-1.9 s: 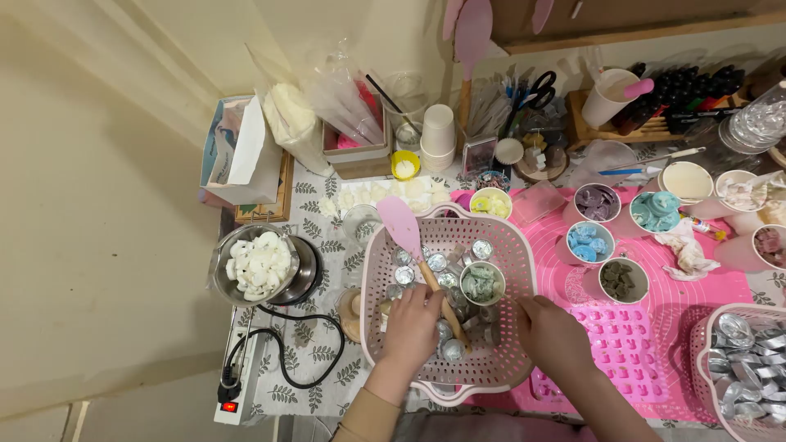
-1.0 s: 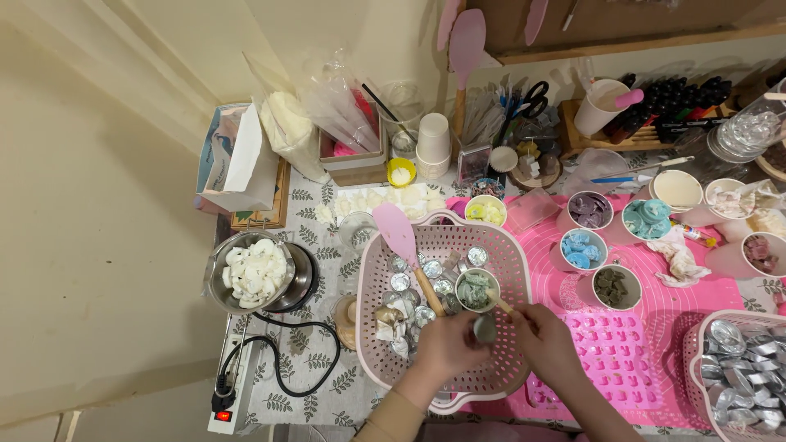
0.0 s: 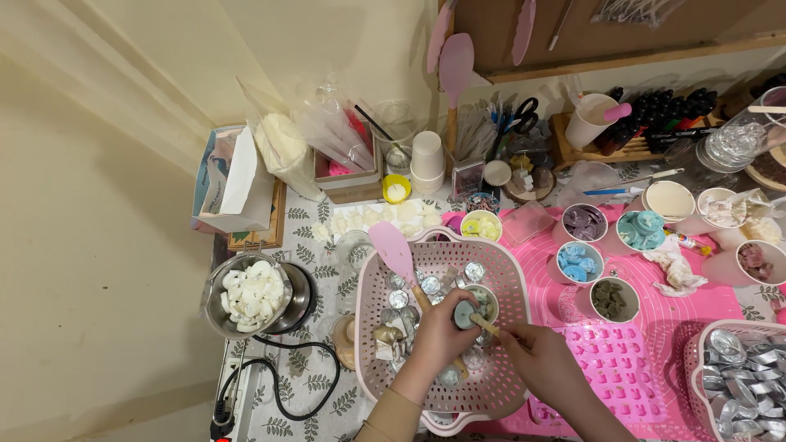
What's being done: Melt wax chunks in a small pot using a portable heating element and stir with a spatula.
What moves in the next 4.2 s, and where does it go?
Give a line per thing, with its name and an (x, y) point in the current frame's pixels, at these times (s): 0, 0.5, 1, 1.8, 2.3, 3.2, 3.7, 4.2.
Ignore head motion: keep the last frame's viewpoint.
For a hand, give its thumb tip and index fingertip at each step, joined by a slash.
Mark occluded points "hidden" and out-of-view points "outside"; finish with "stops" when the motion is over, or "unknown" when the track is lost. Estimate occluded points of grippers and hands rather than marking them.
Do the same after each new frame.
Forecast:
small wooden stick: (485, 324) (479, 324) (479, 324) (482, 315) (502, 332) (482, 298) (471, 305) (475, 311)
aluminium tealight cup with green wax: (465, 314) (466, 317) (467, 315) (472, 310) (477, 312) (451, 294) (450, 310) (456, 310)
left hand: (479, 327)/(472, 303) (472, 324)/(471, 305) (479, 326)/(473, 308) (464, 288)/(478, 308) (473, 292)/(486, 318) (463, 299)/(458, 285) (447, 328)/(446, 297) (451, 327)/(458, 296)
right hand: (504, 337)/(499, 339) (499, 332)/(488, 348) (492, 335)/(483, 345) (494, 330)/(485, 332) (497, 331)/(491, 327) (495, 315)/(497, 302) (493, 315)/(486, 302) (499, 325)/(496, 322)

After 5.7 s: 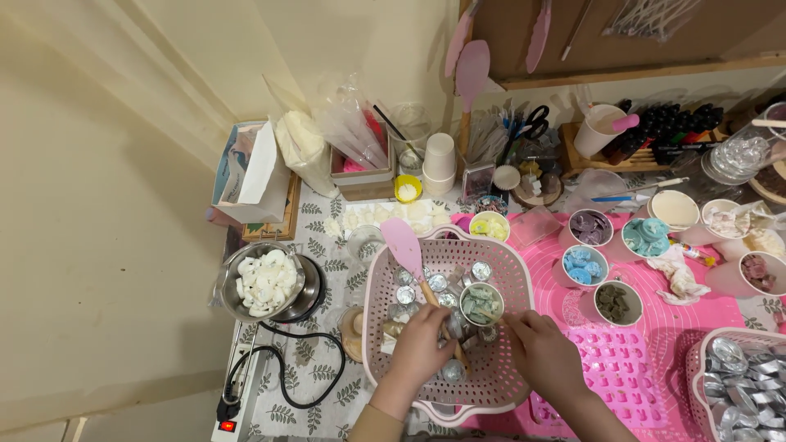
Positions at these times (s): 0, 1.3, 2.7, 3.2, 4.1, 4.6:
pink spatula with wooden handle: (425, 286) (431, 309) (455, 282) (350, 283) (296, 265) (288, 276)
small steel pot of white wax chunks: (263, 282) (263, 282) (263, 282) (282, 272) (266, 262) (265, 266)
small wooden stick: (495, 317) (472, 347) (472, 347) (472, 347) (472, 347) hidden
left hand: (452, 343)/(451, 312) (425, 288)/(383, 257) (318, 338)/(313, 316) (281, 355)/(288, 364) (262, 330)/(265, 347) (261, 336)/(264, 353)
right hand: (509, 334)/(505, 319) (487, 209)/(491, 188) (451, 304)/(457, 300) (331, 301)/(346, 286) (292, 268)/(300, 267) (290, 285)/(295, 280)

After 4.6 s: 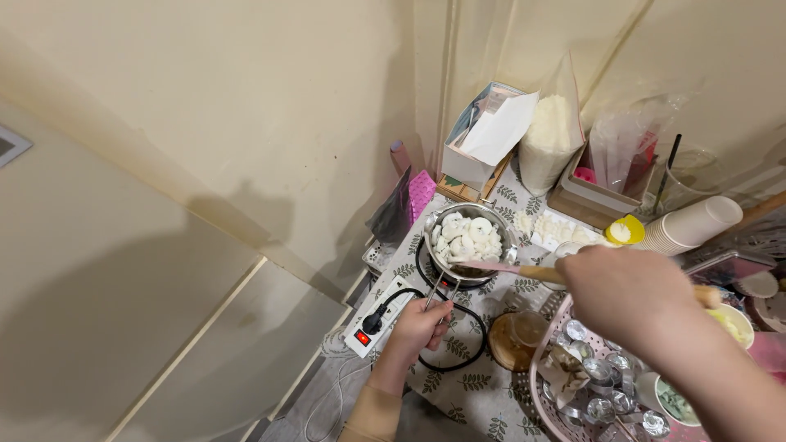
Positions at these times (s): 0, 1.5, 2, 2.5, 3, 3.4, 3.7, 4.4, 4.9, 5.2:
pink spatula with wooden handle: (559, 276) (548, 266) (515, 263) (528, 277) (520, 277) (517, 261) (515, 252) (519, 270) (517, 289) (524, 262)
right hand: (590, 291)/(582, 286) (565, 266)/(555, 260) (524, 260)/(518, 259) (543, 278)/(538, 271) (523, 276)/(516, 272) (525, 262)/(523, 257) (522, 253)/(520, 250) (530, 280)/(524, 274) (531, 293)/(523, 296) (536, 268)/(528, 265)

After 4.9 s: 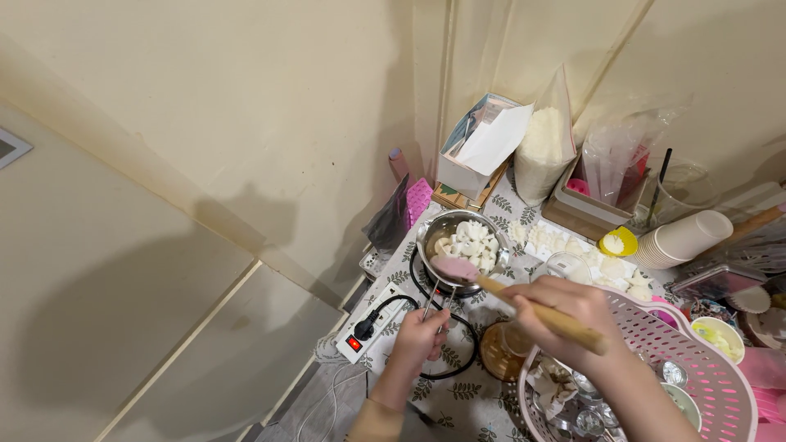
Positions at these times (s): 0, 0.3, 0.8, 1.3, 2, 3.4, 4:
pink spatula with wooden handle: (502, 292) (510, 266) (505, 271) (512, 271) (531, 280) (502, 287) (512, 288)
right hand: (516, 296)/(508, 299) (521, 272)/(513, 268) (515, 276)/(506, 275) (521, 272)/(513, 270) (568, 269)/(548, 270) (508, 285)/(506, 289) (515, 288)/(509, 290)

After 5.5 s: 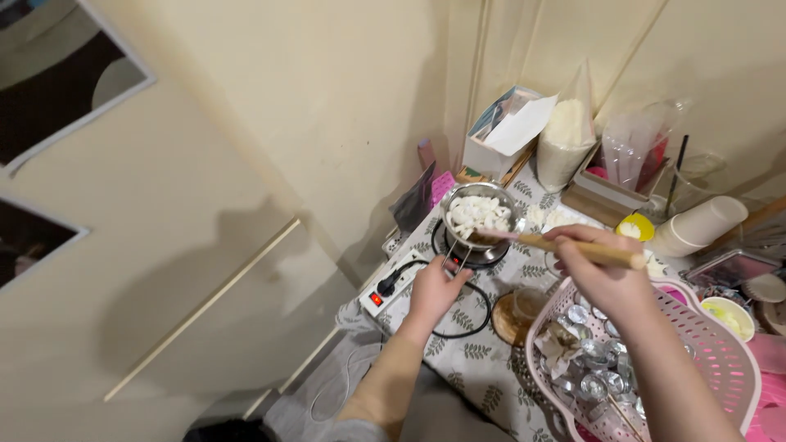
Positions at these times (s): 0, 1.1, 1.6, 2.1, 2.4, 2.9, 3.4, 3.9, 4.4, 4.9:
pink spatula with wooden handle: (545, 243) (518, 247) (519, 231) (529, 240) (505, 237) (508, 236) (518, 249) (524, 248) (516, 239) (514, 254)
left hand: (470, 271)/(454, 272) (470, 265)/(450, 251) (468, 265)/(449, 250) (468, 266)/(448, 252) (469, 266)/(448, 251) (470, 267)/(448, 252) (471, 268)/(449, 253) (472, 268)/(450, 254) (473, 269)/(458, 258) (484, 275)/(473, 272)
right hand: (558, 245)/(548, 240) (526, 249)/(520, 243) (527, 232)/(521, 227) (537, 245)/(529, 240) (509, 246)/(504, 238) (512, 245)/(505, 236) (525, 267)/(517, 250) (533, 262)/(523, 251) (521, 249)/(516, 238) (524, 263)/(515, 253)

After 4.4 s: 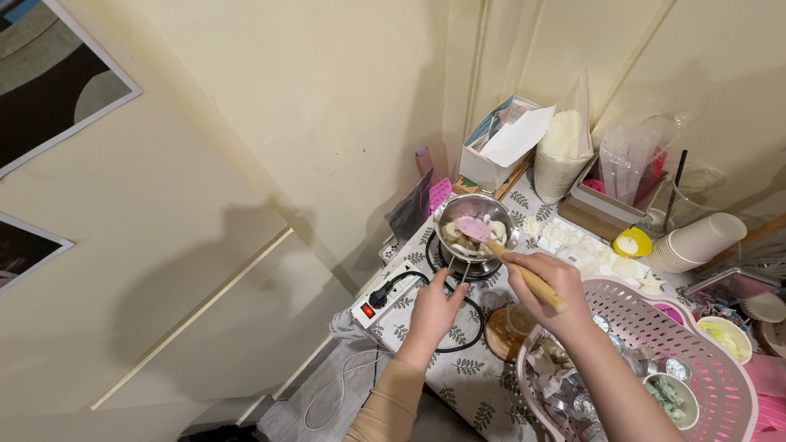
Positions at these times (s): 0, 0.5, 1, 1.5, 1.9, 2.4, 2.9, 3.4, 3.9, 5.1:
pink spatula with wooden handle: (507, 257) (505, 272) (527, 248) (523, 255) (502, 271) (502, 261) (525, 244) (545, 246) (529, 260) (528, 245)
left hand: (466, 285)/(451, 273) (477, 291)/(466, 287) (479, 295)/(471, 293) (479, 294)/(471, 294) (478, 294)/(471, 294) (478, 294)/(470, 296) (479, 294)/(471, 295) (474, 293)/(466, 295) stops
right hand: (512, 267)/(507, 256) (515, 282)/(506, 271) (536, 257)/(532, 248) (531, 263)/(523, 255) (510, 284)/(503, 271) (508, 272)/(503, 265) (530, 249)/(527, 242) (570, 244)/(557, 240) (546, 257)/(535, 253) (542, 237)/(531, 239)

